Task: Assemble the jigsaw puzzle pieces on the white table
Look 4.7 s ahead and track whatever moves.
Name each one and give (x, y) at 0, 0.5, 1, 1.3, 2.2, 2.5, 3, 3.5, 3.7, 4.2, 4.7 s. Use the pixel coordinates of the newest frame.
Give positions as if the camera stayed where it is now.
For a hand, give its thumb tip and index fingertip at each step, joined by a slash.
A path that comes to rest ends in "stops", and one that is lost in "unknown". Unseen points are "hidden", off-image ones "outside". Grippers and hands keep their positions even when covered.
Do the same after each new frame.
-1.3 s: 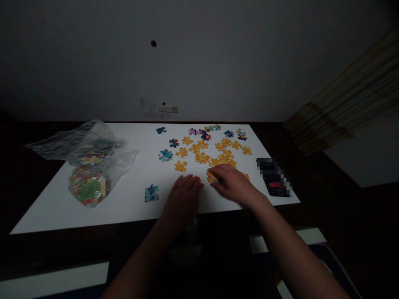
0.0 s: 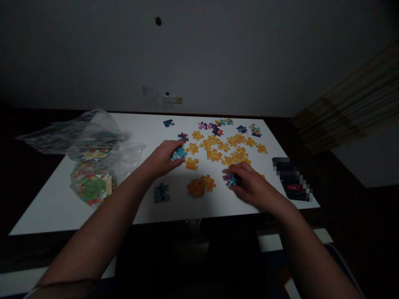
blue puzzle piece with light teal pattern: (232, 179) (228, 166) (203, 150) (206, 152) (202, 154) (205, 152) (205, 153) (205, 152) stops
light turquoise puzzle piece: (179, 154) (179, 154) (179, 154) (179, 154) (179, 154) (179, 154) (177, 152) (176, 145) (178, 144) (183, 147) (184, 149)
dark teal puzzle piece: (180, 151) (176, 148) (172, 145) (174, 145) (176, 147) (193, 155) stops
left hand: (183, 159)/(185, 144) (178, 152)/(180, 139) (174, 151)/(172, 134) (167, 144)/(170, 134) (172, 145)/(172, 139) (178, 147)/(183, 142) (180, 160)/(178, 149) (180, 155)/(174, 140) (182, 157)/(175, 139) (187, 160)/(182, 142) (188, 163)/(184, 145)
right hand: (233, 185)/(224, 173) (226, 167)/(219, 167) (201, 143)/(200, 139) (206, 150)/(200, 149) (203, 147)/(200, 148) (206, 147)/(202, 147) (207, 148)/(201, 149) (203, 147)/(202, 143) (200, 148)/(200, 145) (198, 146)/(203, 140) (198, 146)/(203, 140)

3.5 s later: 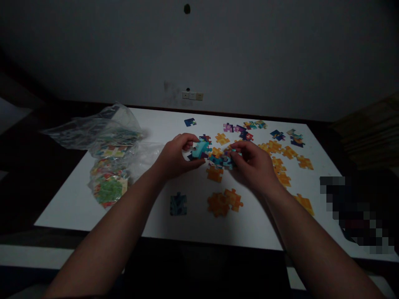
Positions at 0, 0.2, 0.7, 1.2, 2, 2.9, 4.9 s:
blue puzzle piece with light teal pattern: (229, 158) (229, 159) (229, 158) (227, 158) (239, 157) hidden hidden
blue puzzle piece with yellow streak: (277, 135) (277, 135) (277, 135) (277, 135) (277, 135) (277, 135) (325, 127)
light turquoise puzzle piece: (200, 149) (203, 149) (209, 155) (210, 157) (185, 146) hidden (183, 146)
left hand: (201, 161)/(197, 143) (205, 164)/(199, 142) (212, 170)/(206, 147) (212, 172)/(209, 150) (184, 150)/(183, 141) (195, 164)/(196, 154) (350, 126)/(324, 127)
right hand: (231, 154)/(229, 149) (228, 156)/(227, 151) (227, 154)/(233, 146) (227, 154)/(233, 147) (239, 157)/(233, 160) (241, 175)/(241, 180) (240, 183)/(231, 181)

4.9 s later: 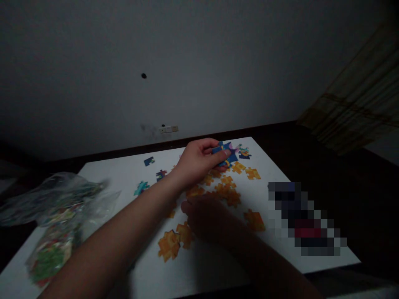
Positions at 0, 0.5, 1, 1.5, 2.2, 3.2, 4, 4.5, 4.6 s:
blue puzzle piece with light teal pattern: hidden hidden hidden (188, 195) (185, 194) (184, 194) (187, 190) (189, 187) (189, 184)
blue puzzle piece with yellow streak: (224, 153) (145, 188) (153, 173) (158, 186) (171, 201) (172, 194) (175, 189) stops
left hand: (233, 151)/(227, 152) (177, 182)/(180, 181) (173, 183)/(177, 166) (168, 194)/(169, 182) (181, 206)/(181, 206) (185, 203)/(182, 204) (186, 198)/(182, 201) stops
right hand: (192, 214)/(186, 213) (190, 212)/(185, 213) (191, 210)/(184, 208) (185, 192)/(187, 186) (187, 194)/(193, 177) (185, 193)/(190, 180) (186, 192)/(187, 181) (188, 191)/(187, 185) (189, 189)/(187, 182)

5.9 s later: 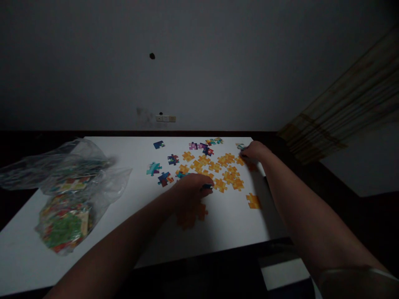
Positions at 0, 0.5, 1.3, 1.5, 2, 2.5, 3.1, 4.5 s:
blue puzzle piece with yellow streak: (207, 186) (204, 180) (208, 172) (208, 173) (195, 179) stops
blue puzzle piece with orange circle: (244, 155) (238, 158) (217, 168) (217, 168) (195, 150) (199, 159) (204, 165) (205, 167)
left hand: (209, 191)/(211, 189) (205, 184)/(208, 179) (214, 177)/(209, 173) (214, 178)/(208, 173) (195, 157)/(192, 156) (195, 160)/(193, 152) (151, 159)/(156, 155) (163, 172)/(163, 160)

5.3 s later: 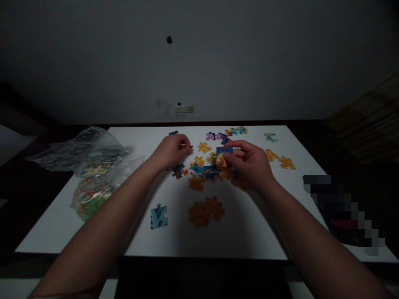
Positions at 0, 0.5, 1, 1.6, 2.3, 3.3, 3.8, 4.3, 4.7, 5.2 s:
blue puzzle piece with yellow streak: (210, 172) (210, 172) (210, 172) (210, 172) (210, 172) (210, 172) (215, 173) (219, 170) stops
dark teal puzzle piece: (197, 169) (197, 169) (197, 169) (195, 169) (196, 167) (214, 182) (212, 185) (210, 179) (212, 182) (212, 182)
blue puzzle piece with orange circle: (223, 156) (233, 160) (233, 161) (229, 182) hidden (280, 152) (275, 154) (273, 155) (273, 156) (283, 158)
left hand: (194, 151)/(189, 150) (185, 150)/(181, 144) (194, 164)/(197, 156) (194, 175)/(198, 166) (197, 175)/(197, 165) (209, 180)/(212, 181) (207, 183)/(209, 186) (204, 177)/(208, 176) (208, 189)/(210, 181) (210, 189)/(213, 179)
right hand: (220, 155)/(223, 149) (233, 160)/(229, 156) (232, 161)/(229, 159) (230, 186)/(212, 181) unknown

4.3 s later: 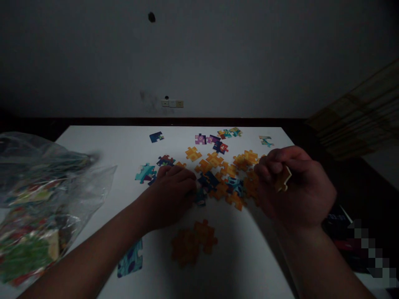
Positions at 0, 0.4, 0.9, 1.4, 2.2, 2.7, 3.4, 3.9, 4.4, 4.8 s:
blue puzzle piece with orange circle: (283, 179) (283, 179) (295, 182) (263, 165) (223, 164) (216, 176) (225, 187) (217, 203) stops
dark blue corner puzzle piece: (156, 137) (156, 137) (156, 137) (156, 137) (185, 159) (187, 184) (140, 151) (143, 154) (139, 157) (134, 160)
left hand: (191, 193)/(196, 192) (197, 209)/(199, 199) (199, 208)/(203, 196) (171, 160)/(174, 155) (188, 166)/(183, 155) (197, 193)/(197, 175) (143, 153)/(145, 147) (148, 154)/(149, 148) (159, 175)/(156, 165) (142, 196)/(147, 164)
right hand: (285, 160)/(281, 164) (288, 162)/(285, 166) (302, 166)/(302, 170) (264, 161)/(264, 150) (221, 165)/(229, 153) (213, 177)/(223, 162) (221, 186)/(217, 182) (212, 212)/(214, 218) (212, 208)/(210, 211) (212, 207)/(210, 209)

